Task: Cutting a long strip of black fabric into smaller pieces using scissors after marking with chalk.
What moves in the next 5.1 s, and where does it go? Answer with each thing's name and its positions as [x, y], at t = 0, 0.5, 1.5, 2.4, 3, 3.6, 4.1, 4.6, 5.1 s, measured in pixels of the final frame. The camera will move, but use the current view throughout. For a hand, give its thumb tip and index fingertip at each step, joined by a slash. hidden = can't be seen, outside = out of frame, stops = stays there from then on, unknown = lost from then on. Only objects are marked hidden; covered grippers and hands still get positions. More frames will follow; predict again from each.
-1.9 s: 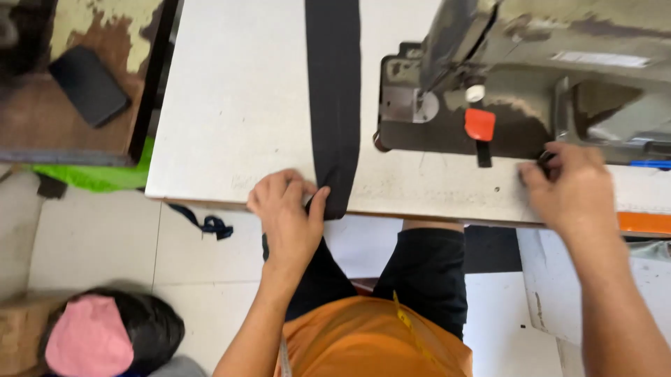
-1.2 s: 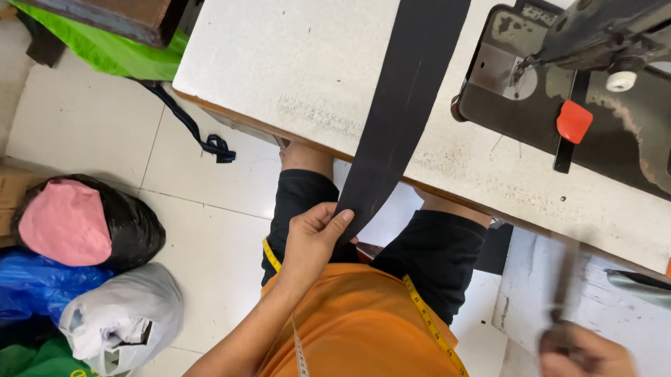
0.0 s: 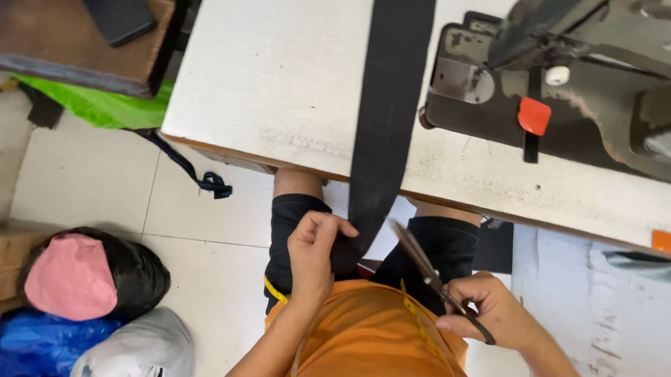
metal tailor's scissors: [435, 281] [440, 289] [440, 296] [438, 299] [441, 290] [440, 288] [444, 285] [446, 284] [450, 286]
narrow black fabric strip: [390, 115] [415, 140] [445, 163] [449, 167] [454, 168] [457, 165] [469, 165] [476, 165] [484, 171]
left hand: [338, 220]/[338, 235] [403, 234]/[383, 202] [448, 250]/[452, 237] [449, 254]/[456, 236] [450, 260]/[454, 231] [445, 255]/[450, 233] [452, 259]/[459, 230] [453, 264]/[465, 228] [463, 265]/[474, 228]
right hand: [433, 320]/[461, 319] [422, 321]/[432, 330] [417, 326]/[436, 336] [419, 324]/[447, 345] [419, 316]/[442, 335] [417, 314]/[436, 333] [420, 310]/[439, 328] [421, 311]/[438, 324] [425, 310]/[444, 328]

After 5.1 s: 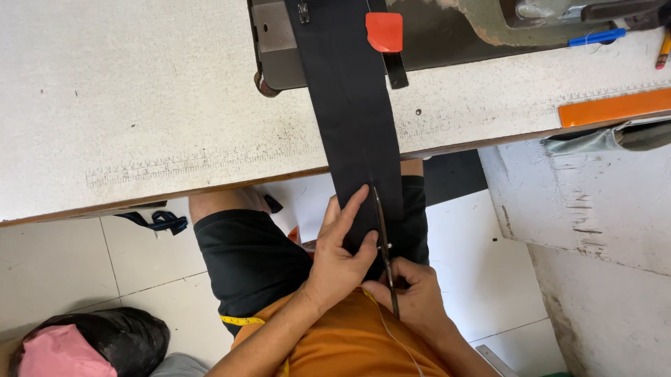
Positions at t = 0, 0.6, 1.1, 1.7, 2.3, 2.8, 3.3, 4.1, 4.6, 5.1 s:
metal tailor's scissors: [385, 248] [385, 244] [382, 245] [382, 244] [382, 242] [385, 241] [379, 245] [369, 238] [374, 243] [382, 248]
narrow black fabric strip: [354, 120] [354, 119] [354, 119] [355, 117] [355, 113] [357, 113] [356, 120] [343, 66] [360, 92] [363, 127]
red tailor's chalk: [384, 31] [384, 31] [384, 31] [384, 31] [384, 31] [384, 31] [384, 31] [428, 46] [484, 35] [484, 35]
thin black ruler-like strip: [393, 61] [393, 61] [393, 61] [393, 61] [393, 61] [393, 61] [393, 61] [408, 18] [461, 28] [461, 28]
left hand: [372, 230]/[367, 187] [374, 225]/[368, 187] [370, 233]/[363, 187] [369, 225]/[366, 188] [362, 215]/[363, 186] [365, 218]/[367, 183] [364, 229]/[359, 186] [452, 125]/[445, 65] [343, 197]/[342, 197] [365, 216]/[367, 190]
right hand: [366, 284]/[391, 293] [367, 279]/[392, 289] [362, 283]/[388, 289] [364, 280]/[391, 289] [363, 278]/[389, 290] [365, 277]/[389, 289] [360, 281]/[384, 288] [354, 273]/[381, 282] [362, 277]/[389, 287] [365, 288]/[388, 299]

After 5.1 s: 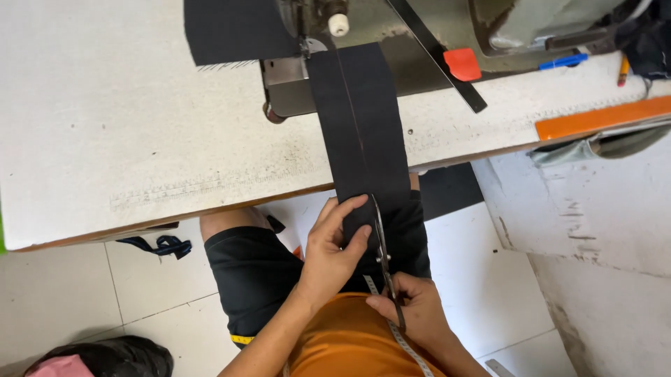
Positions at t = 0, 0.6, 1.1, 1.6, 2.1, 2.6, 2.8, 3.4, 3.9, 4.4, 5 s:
metal tailor's scissors: [384, 259] [389, 257] [390, 256] [390, 256] [393, 253] [398, 248] [397, 248] [399, 246] [405, 239] [403, 239] [458, 225]
narrow black fabric strip: [362, 147] [370, 149] [374, 158] [379, 169] [386, 179] [393, 184] [391, 184] [389, 201] [387, 207] [383, 196] [382, 193]
left hand: [367, 228]/[367, 203] [374, 216]/[378, 200] [375, 218]/[378, 196] [380, 228]/[376, 193] [384, 231]/[382, 187] [390, 225]/[390, 184] [389, 220]/[388, 184] [393, 220]/[390, 183] [397, 222]/[394, 187] [391, 213]/[377, 187] [388, 205]/[395, 203]
right hand: [369, 298]/[392, 308] [371, 293]/[397, 308] [372, 289]/[403, 307] [371, 292]/[399, 308] [373, 288]/[400, 303] [375, 284]/[398, 297] [377, 282]/[407, 300] [378, 281]/[405, 300] [380, 276]/[402, 290] [379, 276]/[399, 291] [412, 240]/[422, 247]

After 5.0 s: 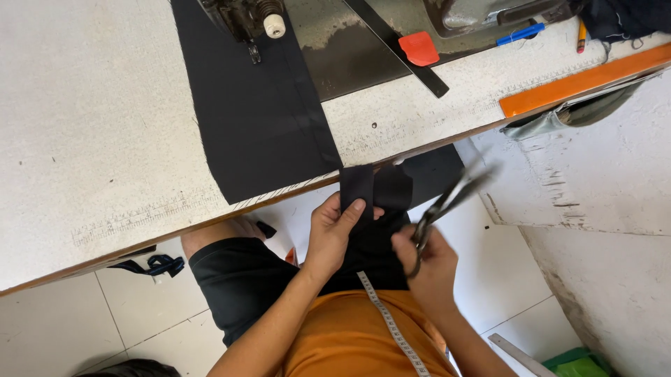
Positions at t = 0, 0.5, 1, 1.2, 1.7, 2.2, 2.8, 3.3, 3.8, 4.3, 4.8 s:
metal tailor's scissors: [435, 213] [532, 192] [389, 236] [359, 260] [287, 289] [311, 276] [270, 221] [314, 171] [307, 198] [302, 219] [367, 271]
narrow black fabric strip: [356, 191] [351, 197] [297, 247] [276, 291] [247, 329] hidden hidden hidden hidden hidden hidden
wide tapered black fabric piece: [259, 110] [259, 110] [259, 110] [259, 110] [259, 110] [259, 110] [216, 107] [166, 44] [193, 93] [150, 94] [221, 153]
black fabric offcut: [394, 191] [459, 206] [344, 225] stops
left hand: [363, 201]/[371, 199] [357, 207]/[366, 204] [295, 250]/[300, 271] [270, 293]/[278, 311] [236, 327]/[248, 332] [171, 329]/[153, 311] outside outside outside [166, 225]/[156, 244] [254, 249]/[246, 247]
right hand: [392, 234]/[403, 239] [466, 208]/[479, 205] [399, 283]/[423, 280] [391, 302]/[401, 286] [327, 321]/[337, 291] [300, 303]/[312, 291] [244, 251]/[255, 250] [292, 231]/[308, 229] unknown

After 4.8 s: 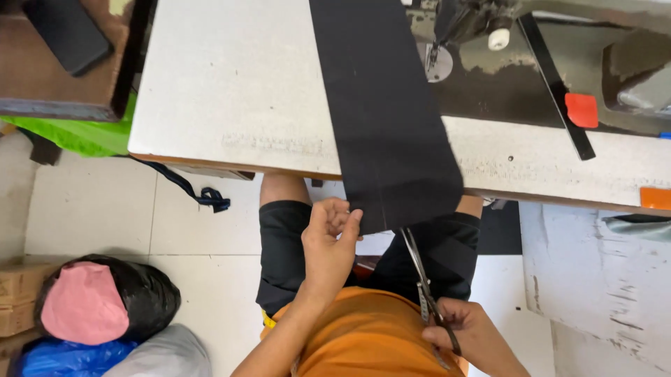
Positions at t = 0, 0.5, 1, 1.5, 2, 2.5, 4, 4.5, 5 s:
metal tailor's scissors: [424, 285] [414, 268] [414, 267] [410, 262] [408, 259] stops
wide tapered black fabric piece: [386, 120] [402, 140] [408, 139] [407, 136] [403, 118] stops
left hand: [358, 214]/[350, 209] [398, 222]/[399, 209] [402, 230]/[399, 204] [403, 231]/[396, 201] [399, 213]/[398, 189] [399, 213]/[399, 192] [399, 228]/[395, 197] [399, 227]/[397, 197] [401, 223]/[400, 193]
right hand: [421, 327]/[444, 331] [402, 316]/[413, 308] [398, 304]/[421, 313] [394, 300]/[415, 310] [391, 293]/[416, 307] [391, 291]/[420, 309] [387, 292]/[412, 305] stops

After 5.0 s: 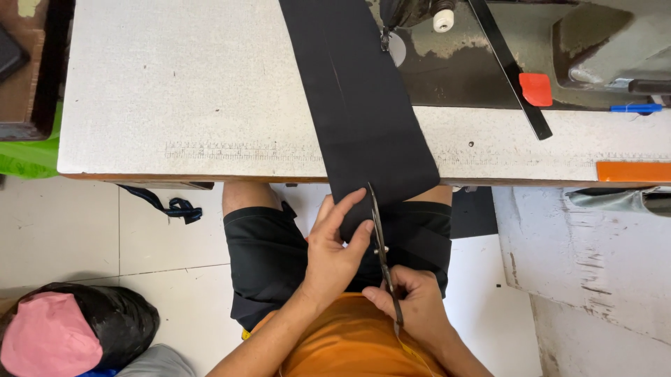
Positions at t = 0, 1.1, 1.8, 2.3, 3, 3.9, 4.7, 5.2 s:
metal tailor's scissors: [382, 251] [380, 252] [383, 252] [387, 251] [373, 210] [361, 197] [357, 189] [349, 176]
wide tapered black fabric piece: [359, 110] [363, 106] [364, 113] [370, 112] [349, 70] [303, 59] [305, 60] [308, 63]
left hand: [368, 221]/[364, 190] [363, 210]/[365, 184] [369, 220]/[367, 186] [370, 215]/[373, 194] [321, 68]/[316, 20] [313, 152]/[290, 74] [317, 160]/[289, 77] [317, 152]/[287, 75]
right hand: [364, 291]/[388, 303] [363, 290]/[387, 305] [365, 291]/[388, 305] [369, 287]/[395, 311] [363, 252]/[401, 264] [346, 240]/[378, 248] [341, 229]/[383, 243] [332, 217]/[370, 228]

